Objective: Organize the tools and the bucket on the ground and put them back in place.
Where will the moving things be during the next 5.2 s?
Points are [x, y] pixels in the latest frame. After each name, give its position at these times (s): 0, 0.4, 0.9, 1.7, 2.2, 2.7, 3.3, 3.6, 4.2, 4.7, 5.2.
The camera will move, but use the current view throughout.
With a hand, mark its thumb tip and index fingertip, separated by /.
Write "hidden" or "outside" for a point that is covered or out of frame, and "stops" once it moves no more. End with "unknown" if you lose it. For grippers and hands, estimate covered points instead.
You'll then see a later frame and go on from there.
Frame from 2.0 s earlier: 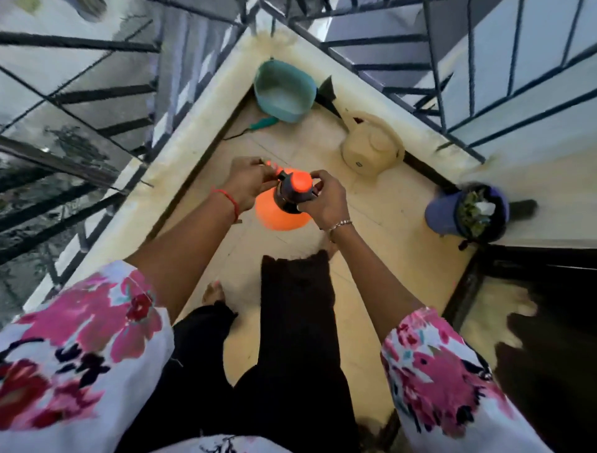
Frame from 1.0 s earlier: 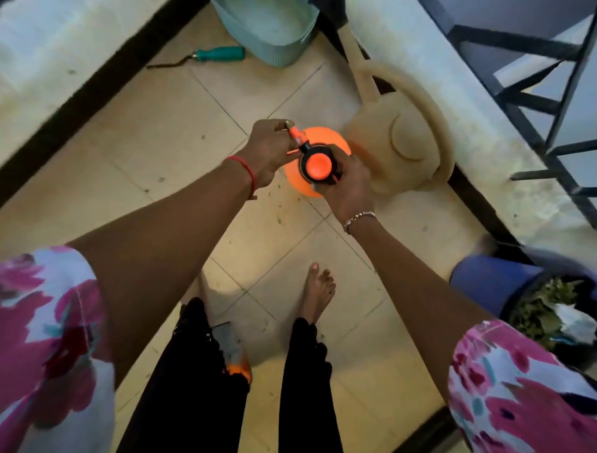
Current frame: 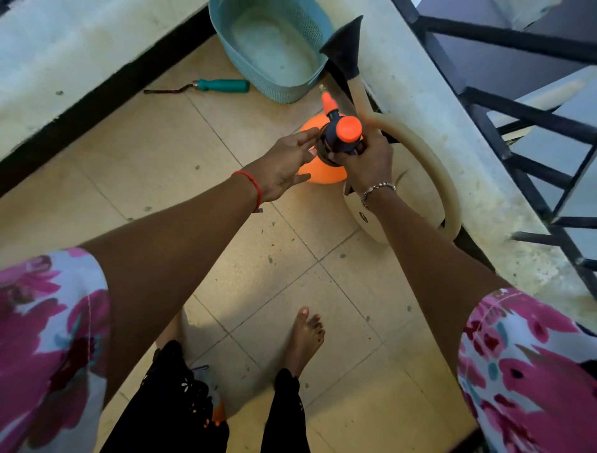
orange pump spray bottle: [328, 148] [330, 141] [325, 141] [320, 140] stops
left hand: [312, 157]/[316, 133] [319, 152]/[321, 127] [288, 150]/[286, 135] outside outside outside outside outside [118, 408]/[68, 376] [155, 231]/[138, 198] [184, 155]/[170, 130]
right hand: [332, 157]/[343, 136] [331, 145]/[350, 117] [337, 151]/[380, 90] [54, 202]/outside outside outside outside outside [143, 352]/[118, 326] [189, 186]/[184, 160] [215, 112]/[208, 83]

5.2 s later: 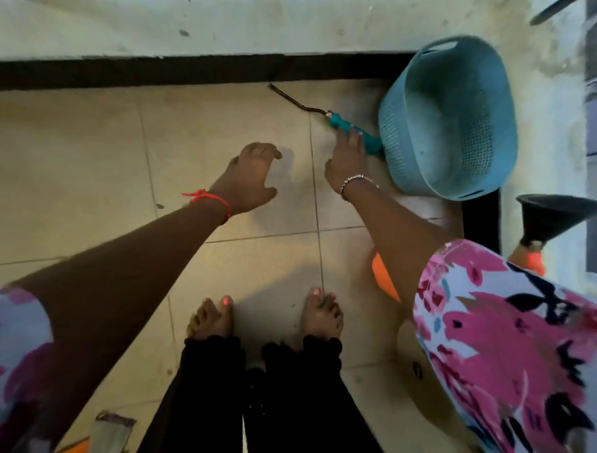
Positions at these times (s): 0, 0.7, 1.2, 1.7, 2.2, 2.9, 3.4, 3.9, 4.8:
teal-handled weeder: [333, 119] [339, 134] [486, 139] [438, 145] [508, 118] hidden hidden hidden hidden
left hand: [275, 188]/[277, 150] [309, 108]/[299, 105] [464, 118]/[443, 109] [387, 122]/[379, 112] [268, 30]/[279, 41] unknown
right hand: [333, 159]/[345, 124] [333, 149]/[337, 153] [462, 156]/[462, 165] [438, 175]/[431, 161] [366, 136]/[360, 134] unknown

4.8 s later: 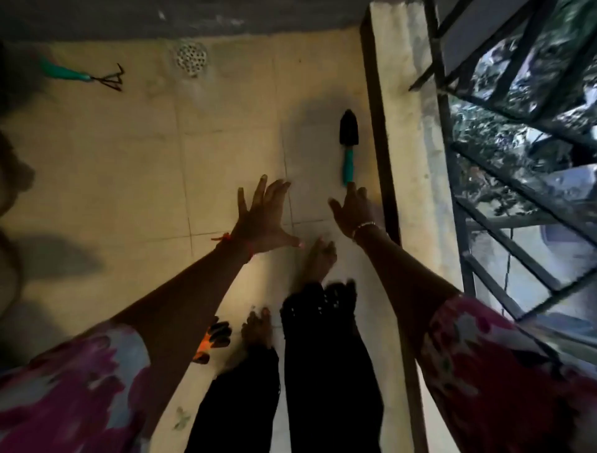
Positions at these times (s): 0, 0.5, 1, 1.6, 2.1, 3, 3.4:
teal-handled trowel: [349, 147] [347, 144] [329, 149] [219, 90] [187, 84] [133, 75] [129, 68]
teal-handled three-prong hand rake: [88, 78] [88, 78] [88, 78] [88, 78] [88, 78] [121, 111] hidden
left hand: [304, 241]/[288, 176] [298, 176]/[291, 137] [262, 163]/[249, 132] [118, 108]/[110, 87] [72, 80]/[60, 57] [132, 177]/[134, 174] unknown
right hand: [328, 198]/[347, 183] [333, 163]/[350, 156] [307, 164]/[314, 166] [209, 100]/[209, 100] [180, 87]/[176, 86] [120, 91]/[131, 78] [110, 83]/[125, 73]

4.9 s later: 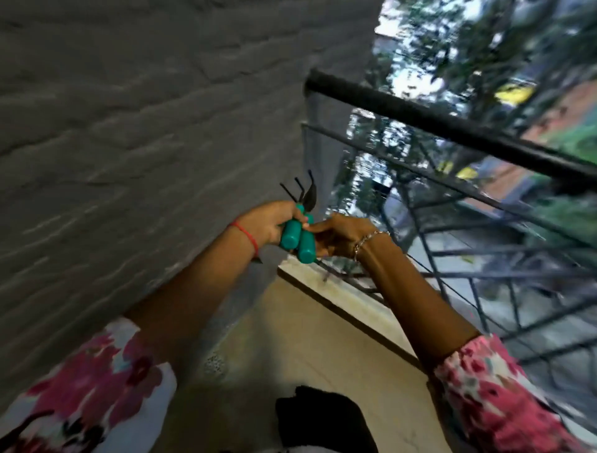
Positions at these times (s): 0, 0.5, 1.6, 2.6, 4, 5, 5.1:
teal-handled trowel: [308, 219] [552, 264] outside outside outside hidden hidden
teal-handled three-prong hand rake: [298, 215] [532, 257] outside outside outside hidden hidden
left hand: [305, 227]/[312, 225] [535, 271]/[551, 275] outside outside outside outside outside
right hand: [302, 230]/[299, 233] [536, 274]/[537, 270] outside outside outside outside outside

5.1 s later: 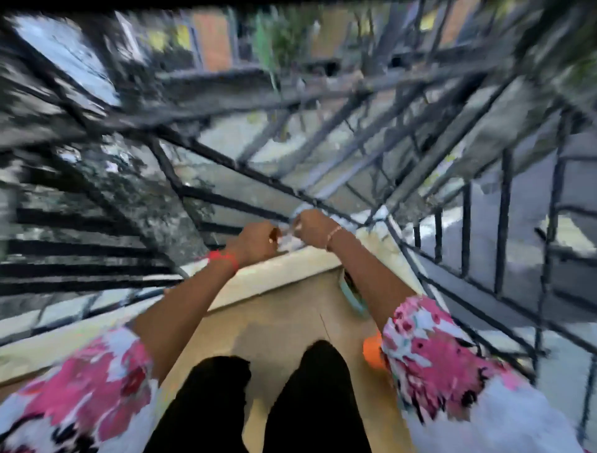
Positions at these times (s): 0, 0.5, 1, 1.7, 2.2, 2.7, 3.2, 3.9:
left hand: [281, 244]/[280, 242] [63, 336]/[80, 325] outside outside outside outside outside outside
right hand: [297, 232]/[298, 237] [106, 293]/[108, 285] outside outside outside outside outside outside

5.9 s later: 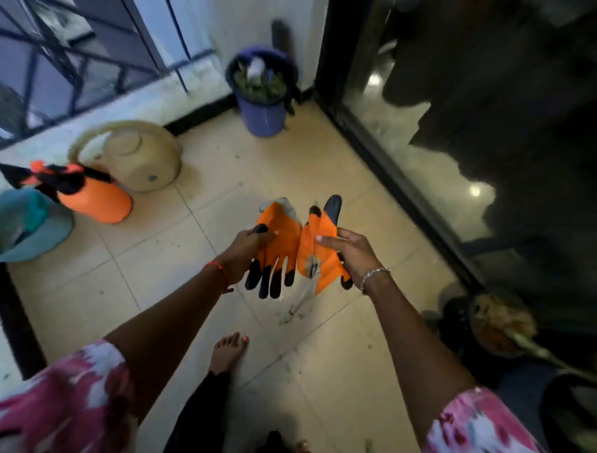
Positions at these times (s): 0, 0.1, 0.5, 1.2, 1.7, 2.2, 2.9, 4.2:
orange and black gardening glove: hidden [273, 230] outside outside outside outside outside outside
orange and black gardening glove: [319, 250] [326, 234] [196, 174] outside outside outside outside outside
right hand: [315, 242]/[315, 236] [321, 227]/[321, 221] [69, 92]/[58, 100] outside outside outside outside outside

